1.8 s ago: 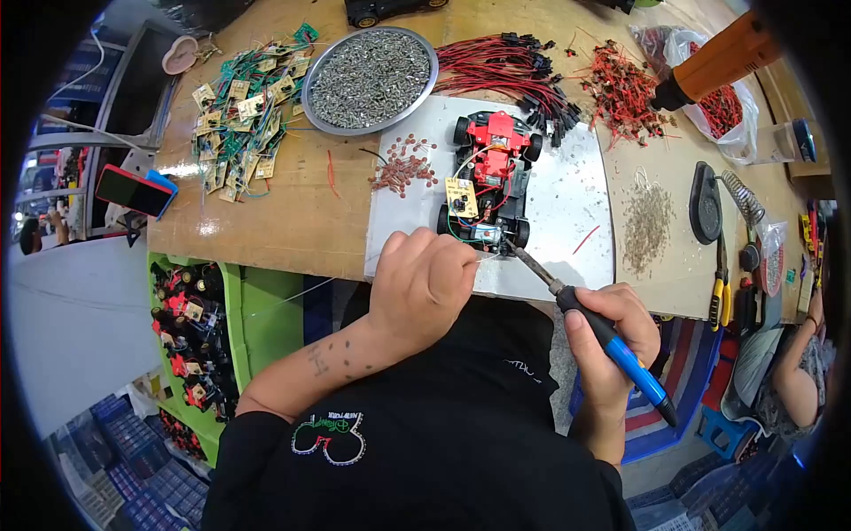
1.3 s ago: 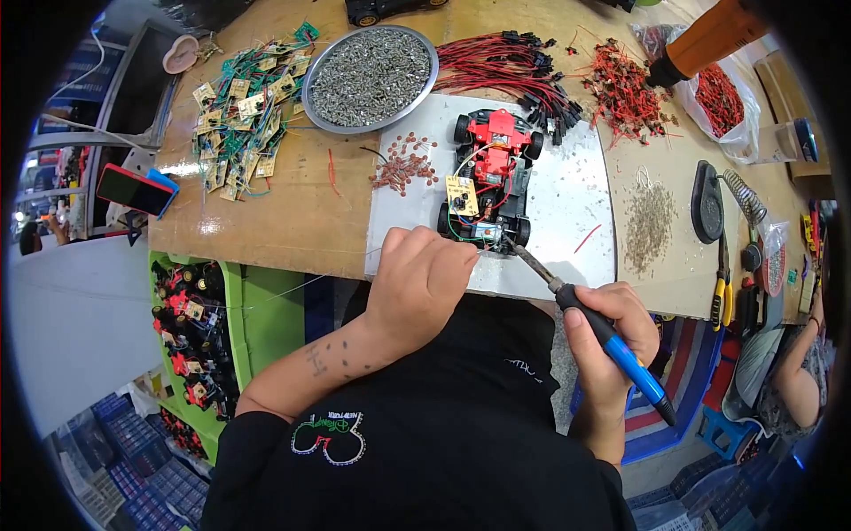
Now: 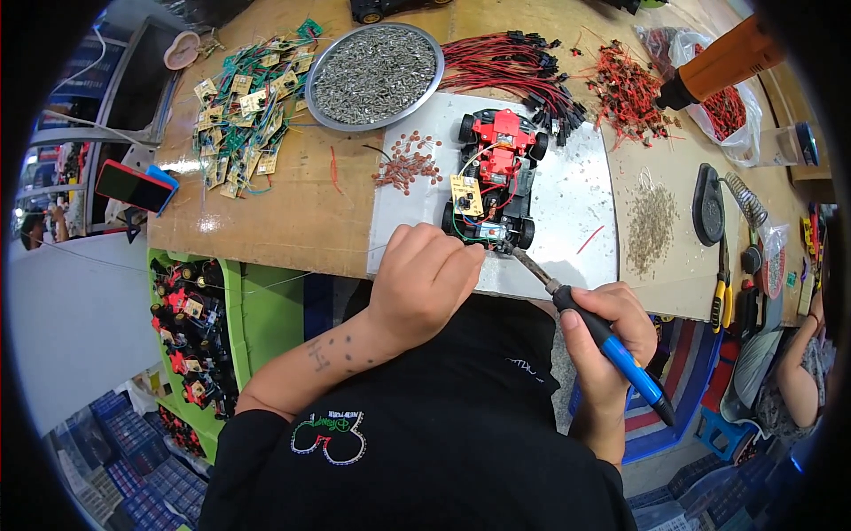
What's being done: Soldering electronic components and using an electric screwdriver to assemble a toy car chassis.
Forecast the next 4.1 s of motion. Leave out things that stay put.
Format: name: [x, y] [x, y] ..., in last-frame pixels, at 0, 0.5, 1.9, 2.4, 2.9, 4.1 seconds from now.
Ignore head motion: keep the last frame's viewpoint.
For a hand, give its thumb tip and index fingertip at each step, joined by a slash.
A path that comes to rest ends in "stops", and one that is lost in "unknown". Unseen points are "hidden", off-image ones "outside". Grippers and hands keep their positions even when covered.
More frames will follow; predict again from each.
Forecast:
blue and black soldering iron: [601, 335] [595, 333] [730, 347] [763, 266] stops
red and black toy car chassis: [495, 179] [495, 179] [495, 179] [495, 179] [491, 212] [493, 208]
small tan circuit board with wires: [467, 195] [467, 195] [460, 194] [471, 200] [467, 231] [500, 217]
right hand: [564, 314]/[578, 295] [560, 314]/[573, 295] [715, 307]/[723, 296] [750, 254]/[754, 240] [522, 228]/[508, 211] [531, 257]/[522, 239]

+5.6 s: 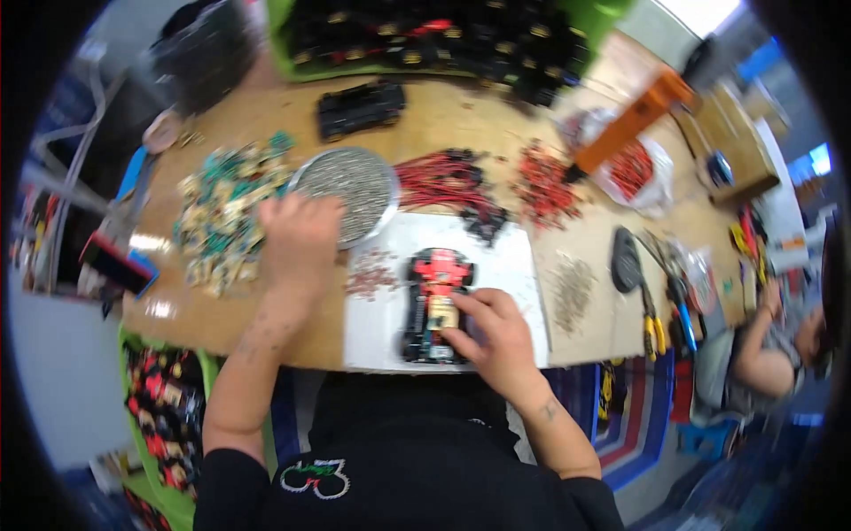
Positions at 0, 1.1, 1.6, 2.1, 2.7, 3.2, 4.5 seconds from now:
orange electric screwdriver: [630, 125] [630, 125] [603, 147] [623, 286] [614, 307] [602, 304] [545, 258]
left hand: [336, 216]/[338, 207] [434, 315]/[446, 305] [443, 315]/[447, 306] [456, 317]/[449, 308] [455, 319]/[449, 311] [455, 314]/[454, 296] [406, 309]/[407, 298]
right hand: [450, 332]/[458, 297] [456, 317]/[467, 283] [567, 151]/[578, 132] [599, 293]/[552, 235] [585, 323]/[540, 259] [556, 321]/[526, 268] [487, 276]/[461, 233]

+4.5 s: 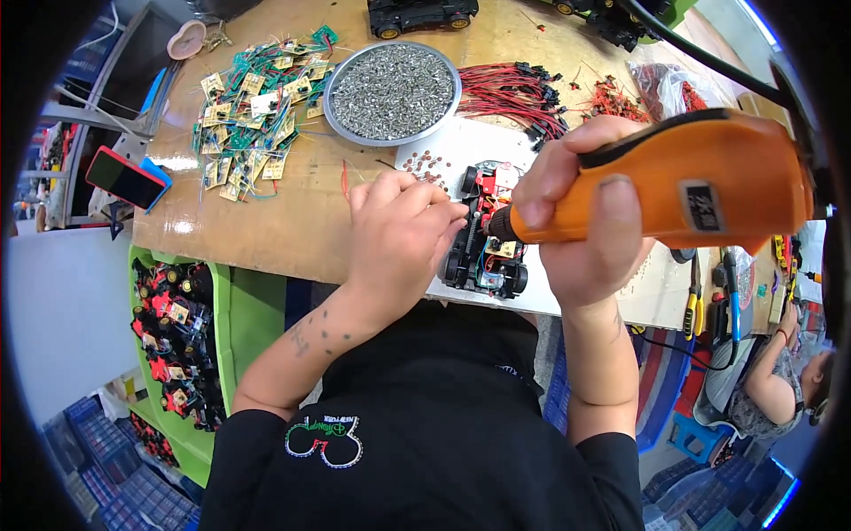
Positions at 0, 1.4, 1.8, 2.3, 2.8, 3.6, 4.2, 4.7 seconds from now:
red and black toy car chassis: [489, 231] [496, 231] [500, 228] [254, 208] [171, 381] hidden hidden hidden
small tan circuit board with wires: [501, 244] [503, 235] [506, 233] [261, 220] hidden hidden hidden hidden
orange electric screwdriver: [662, 183] [702, 188] [692, 149] [715, 218] [733, 171] [753, 144] stops
red and black toy car chassis: [422, 15] [422, 15] [422, 15] [422, 15] [422, 15] [421, 7] [437, 1] [472, 215]
left hand: [457, 225]/[460, 211] [499, 256]/[484, 216] [506, 261]/[490, 207] [287, 239]/[243, 219] [150, 357]/[142, 363] [389, 34]/outside [423, 20]/outside [433, 249]/[487, 158]
right hand: [609, 181]/[565, 128] [674, 178]/[619, 123] [622, 151]/[591, 113] [728, 177]/[708, 148] [700, 160]/[714, 141] [516, 247]/[529, 216] [512, 243]/[522, 217] [516, 148]/[522, 135]

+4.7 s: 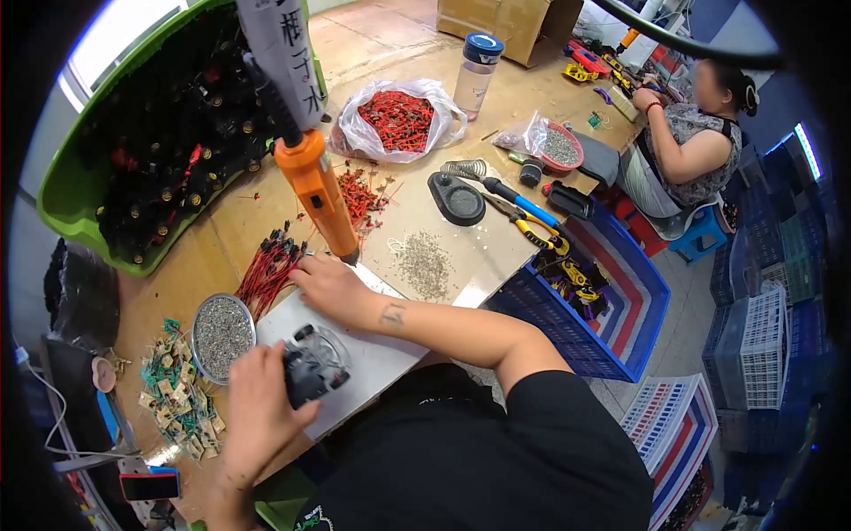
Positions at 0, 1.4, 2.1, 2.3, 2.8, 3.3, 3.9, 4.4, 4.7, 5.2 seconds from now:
red and black toy car chassis: [310, 366] [326, 382] [322, 358] [315, 361] [315, 361] [312, 364] [311, 366] [309, 367] [311, 367] [321, 360]
red and black connector wire: hidden hidden [329, 337] [317, 361] [317, 378] [313, 374] [314, 380] [312, 377] [305, 378] hidden
left hand: [307, 403]/[277, 342] [310, 387]/[302, 392] [310, 375]/[297, 358] [308, 376]/[294, 359] [309, 379]/[292, 362] [308, 383]/[289, 363] [309, 385]/[287, 364] [309, 388]/[285, 366] [312, 390]/[287, 365] [309, 374]/[299, 354]
right hand: [306, 294]/[301, 284] [281, 258]/[276, 249] [354, 331]/[344, 320] [342, 360]/[327, 353] [333, 377]/[328, 375] [328, 375]/[328, 375] [332, 380]/[324, 380] [327, 380]/[323, 377] [318, 376]/[314, 375] [329, 370]/[327, 353]

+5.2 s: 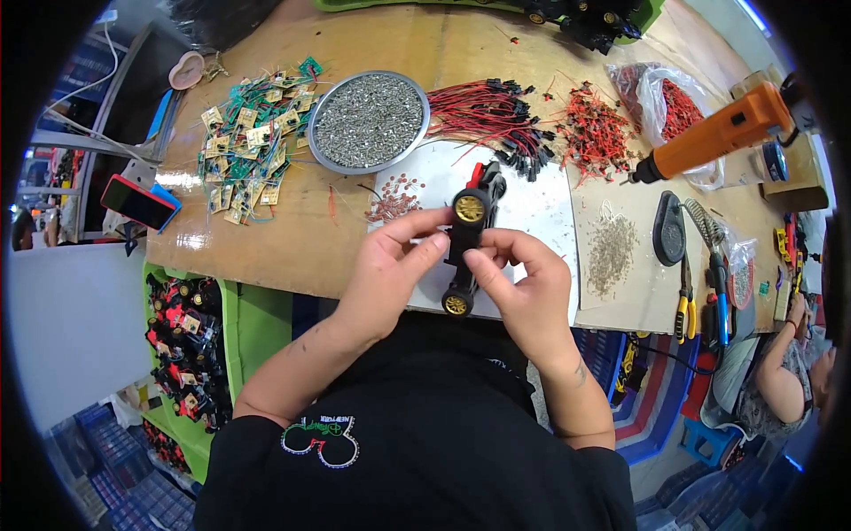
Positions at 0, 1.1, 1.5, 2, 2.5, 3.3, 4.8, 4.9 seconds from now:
red and black toy car chassis: [471, 239] [473, 256] [470, 255] [469, 257] [477, 247] stops
small switch with red wires: hidden hidden hidden hidden [604, 190] [501, 277] [475, 269] [475, 269]
left hand: [446, 241]/[449, 210] [473, 253]/[476, 245] [476, 234]/[478, 219] [483, 231]/[473, 229] [458, 225]/[455, 216] [472, 245]/[463, 232] [362, 123]/[361, 119] [362, 122]/[365, 115]
right hand: [471, 258]/[483, 238] [493, 253]/[488, 242] [488, 254]/[488, 233] [572, 198]/[574, 188] [605, 198]/[606, 193] [497, 281]/[502, 274] [649, 195]/[711, 173] [698, 139]/[749, 134]

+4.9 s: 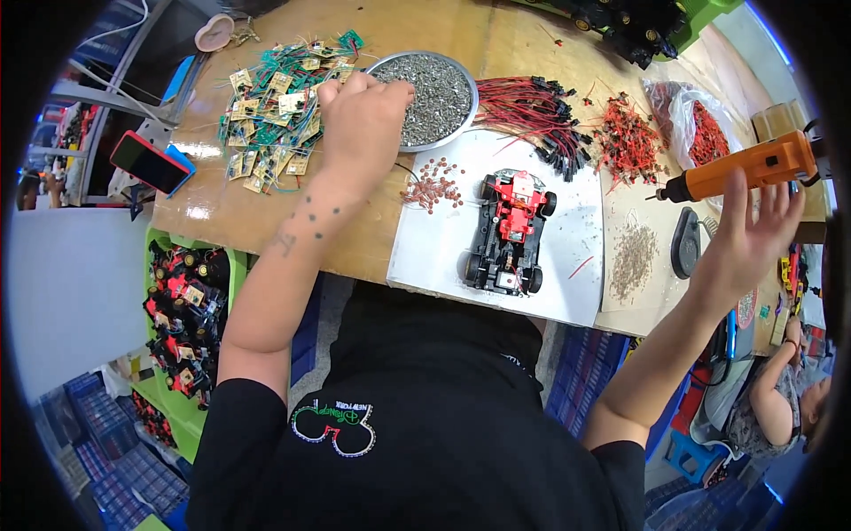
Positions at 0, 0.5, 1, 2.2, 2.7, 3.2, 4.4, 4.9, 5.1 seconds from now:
blue and black soldering iron: [731, 325] [731, 325] [731, 325] [731, 325] [731, 325] [731, 325] [731, 325] [727, 296] [727, 302]
orange electric screwdriver: [745, 169] [672, 193] [667, 254] [664, 256] [654, 254] [667, 283] [697, 244] [724, 85] [724, 85]
left hand: [403, 102]/[407, 95] [482, 238]/[484, 226] [499, 265]/[493, 253] [503, 284]/[500, 273] [501, 285]/[495, 274] [507, 282]/[493, 268] [496, 210]/[488, 192] [522, 208]/[524, 204] [515, 214]/[517, 210]
right hand: [728, 161]/[772, 163] [653, 189]/[613, 133] [641, 260]/[616, 188] [631, 250]/[606, 200] [588, 245]/[586, 198] [649, 292]/[606, 215] [681, 282]/[686, 160] [724, 302]/[724, 291] [724, 295]/[729, 283]

